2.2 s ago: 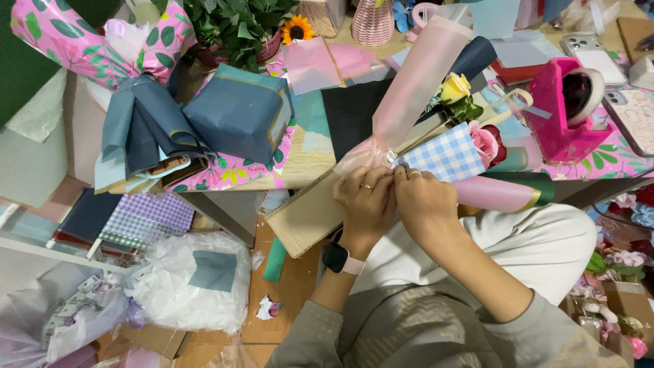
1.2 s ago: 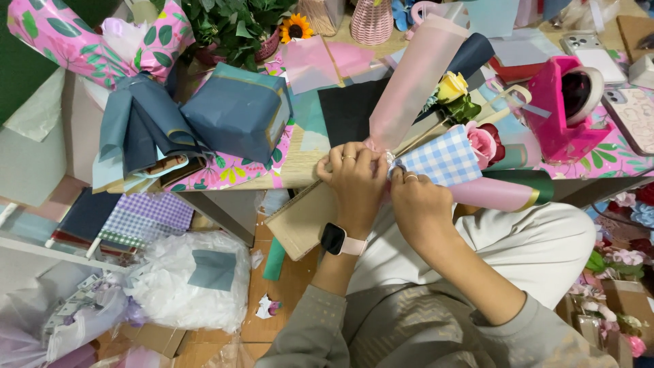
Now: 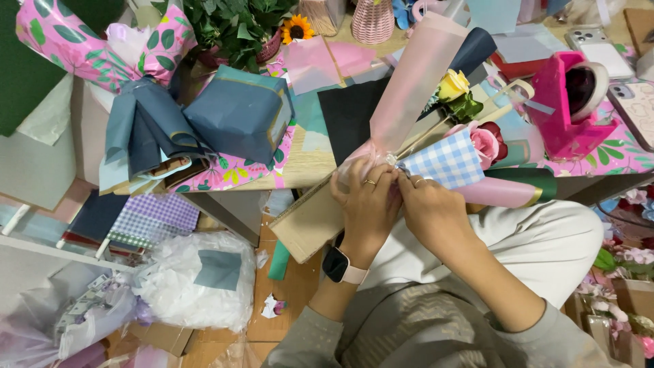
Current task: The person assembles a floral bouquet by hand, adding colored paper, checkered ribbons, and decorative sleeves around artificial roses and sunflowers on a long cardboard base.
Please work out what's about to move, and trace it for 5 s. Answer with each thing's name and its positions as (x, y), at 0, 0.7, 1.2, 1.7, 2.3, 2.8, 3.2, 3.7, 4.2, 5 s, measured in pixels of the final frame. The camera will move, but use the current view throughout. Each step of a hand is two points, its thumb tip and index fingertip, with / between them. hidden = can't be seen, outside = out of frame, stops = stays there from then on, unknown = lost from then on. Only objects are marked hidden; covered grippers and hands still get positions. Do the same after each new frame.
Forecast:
paper-wrapped rose bouquet on cardboard base: (396, 162) (398, 161) (399, 156) (399, 155) (404, 156) (404, 160) (405, 159) (441, 159) (418, 156) (440, 179)
left hand: (399, 188)/(395, 174) (392, 177)/(393, 180) (391, 174)/(392, 177) (390, 169)/(396, 170) (396, 175)/(399, 168) (371, 219)/(359, 144) (363, 208)/(346, 144) (415, 240)/(373, 169) (430, 227)/(348, 180) (442, 244)/(412, 211)
right hand: (414, 196)/(405, 180) (414, 202)/(429, 206) (408, 206)/(423, 222) (407, 199)/(414, 204) (401, 185)/(403, 189) (402, 191)/(411, 191) (410, 191)/(415, 192) (457, 185)/(449, 171) (463, 196)/(457, 181) (452, 214)/(490, 192)

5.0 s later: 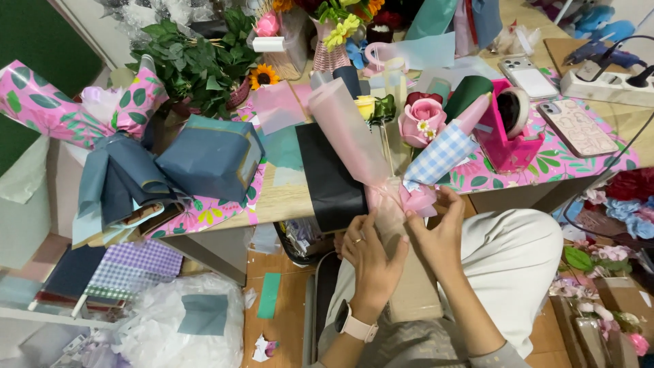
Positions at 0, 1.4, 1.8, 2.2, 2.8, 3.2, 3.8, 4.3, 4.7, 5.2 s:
left hand: (404, 239)/(376, 213) (382, 182)/(377, 187) (379, 186)/(370, 190) (392, 176)/(388, 175) (395, 175)/(387, 183) (388, 179)/(379, 183) (357, 206)/(341, 188) (340, 207)/(331, 190) (347, 207)/(339, 188) (357, 209)/(354, 193)
right hand: (411, 213)/(442, 189) (403, 213)/(394, 182) (405, 213)/(395, 181) (401, 207)/(395, 181) (396, 204)/(397, 180) (401, 199)/(395, 175) (404, 207)/(392, 178) (402, 203)/(391, 178) (398, 205)/(391, 178) (399, 209)/(391, 181)

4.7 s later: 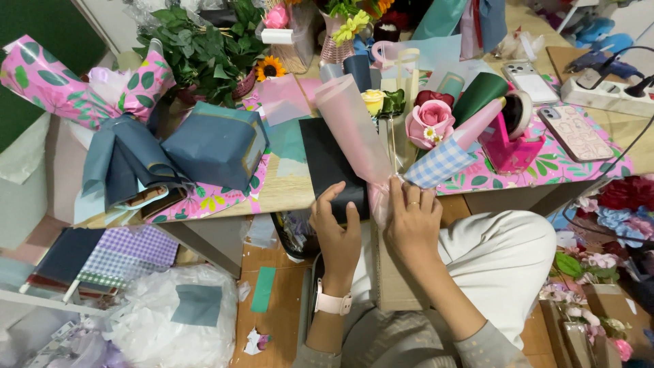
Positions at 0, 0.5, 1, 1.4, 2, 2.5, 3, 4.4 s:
paper-wrapped rose bouquet on cardboard base: (392, 174) (393, 177) (393, 176) (391, 177) (390, 178) (365, 165) (271, 168) (382, 196)
light blue paper sleeve with clear band: hidden hidden hidden hidden hidden (440, 145) (440, 145) (521, 202)
left hand: (350, 206)/(343, 186) (359, 208)/(357, 192) (368, 214)/(368, 197) (372, 218)/(367, 197) (387, 222)/(361, 208) (353, 211)/(341, 195) (272, 223)/(255, 207) (372, 248)/(372, 239)
right hand: (400, 206)/(394, 179) (401, 211)/(395, 181) (400, 218)/(390, 185) (398, 219)/(387, 185) (401, 227)/(394, 193) (450, 211)/(445, 196) (433, 186)/(428, 171) (531, 292)/(527, 278)

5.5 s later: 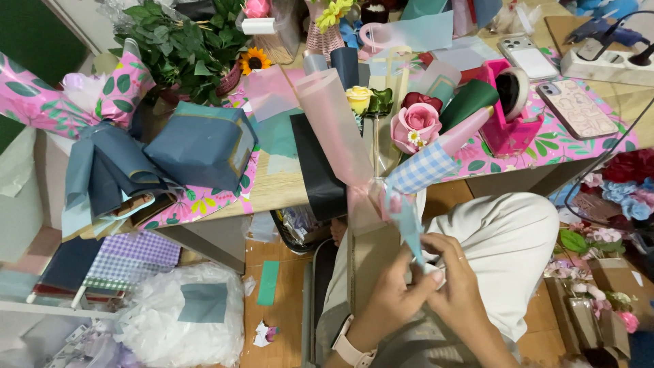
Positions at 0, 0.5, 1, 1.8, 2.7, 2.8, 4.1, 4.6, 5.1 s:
light blue paper sleeve with clear band: (409, 227) (435, 228) (441, 231) (439, 222) (428, 220) (430, 225) (450, 270) (446, 276) (434, 271)
left hand: (439, 274)/(436, 239) (418, 253)/(419, 260) (419, 261)/(420, 267) (426, 260)/(424, 263) (426, 259)/(427, 257) (422, 258)/(425, 257) (411, 275)/(399, 277) (410, 279)/(408, 283) (396, 261)/(391, 262)
right hand: (419, 270)/(420, 238) (438, 257)/(433, 241) (435, 264)/(429, 252) (430, 256)/(426, 245) (429, 256)/(436, 253) (427, 255)/(437, 255) (466, 269)/(441, 265) (462, 277)/(437, 269) (459, 271)/(462, 294)

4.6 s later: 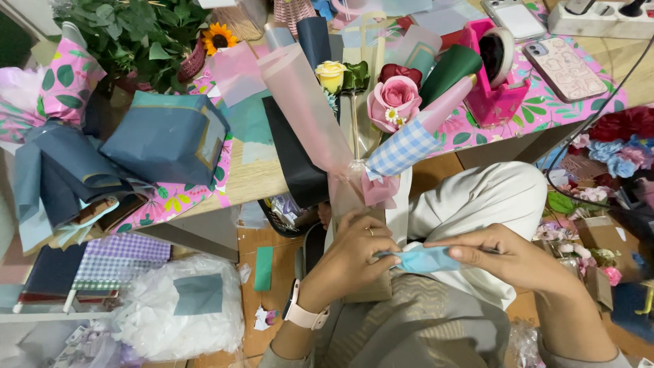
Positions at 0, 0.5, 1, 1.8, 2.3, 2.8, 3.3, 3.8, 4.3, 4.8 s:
paper-wrapped rose bouquet on cardboard base: (358, 166) (358, 166) (358, 166) (358, 166) (353, 168) (338, 124) (340, 125) (339, 125) (339, 125) (351, 128)
light blue paper sleeve with clear band: (431, 258) (420, 252) (426, 253) (290, 240) (272, 233) (233, 232) (228, 230) (236, 219) (232, 186) (346, 84)
left hand: (398, 258)/(396, 263) (383, 241)/(378, 243) (380, 244)/(378, 245) (268, 261)/(269, 267) (254, 259)/(257, 257) (233, 255)/(228, 239) (233, 252)/(225, 234) (240, 247)/(237, 235) (248, 215)/(245, 208) (336, 118)/(331, 122)
right hand: (450, 253)/(425, 246) (447, 245)/(451, 268) (477, 261)/(445, 240) (415, 211)/(404, 200) (378, 215)/(376, 203) (341, 174)/(337, 178) (324, 172)/(323, 179) (321, 178)/(325, 174) (347, 190)/(338, 176) (410, 178)/(391, 161)

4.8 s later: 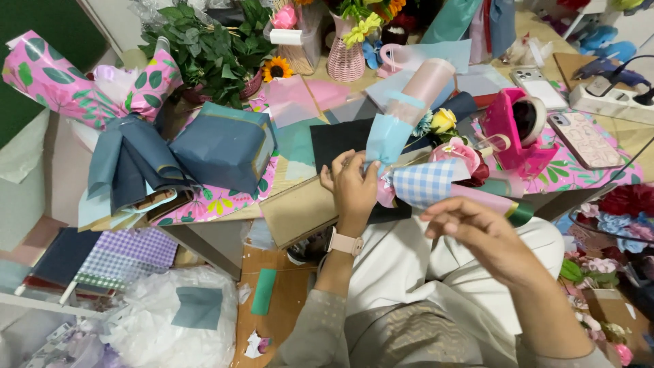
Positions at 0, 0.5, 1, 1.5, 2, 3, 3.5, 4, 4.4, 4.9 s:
light blue paper sleeve with clear band: (391, 135) (399, 141) (400, 145) (395, 144) (394, 140) (391, 139) (390, 139) (390, 144) (383, 149) (384, 153)
left hand: (378, 163)/(372, 166) (380, 170)/(377, 180) (383, 172)/(379, 176) (378, 171)/(369, 166) (382, 169)/(377, 173) (377, 172)/(377, 170) (384, 172)/(375, 168) (381, 170)/(377, 177) (377, 176)/(372, 181) (377, 179)/(371, 186)
right hand: (450, 228)/(431, 210) (484, 110)/(476, 99) (435, 130)/(428, 118) (431, 130)/(429, 118) (426, 127)/(424, 115) (418, 112)/(421, 116) (410, 98)/(410, 98) (499, 91)/(490, 94) (538, 127)/(526, 140) (529, 128)/(528, 134)

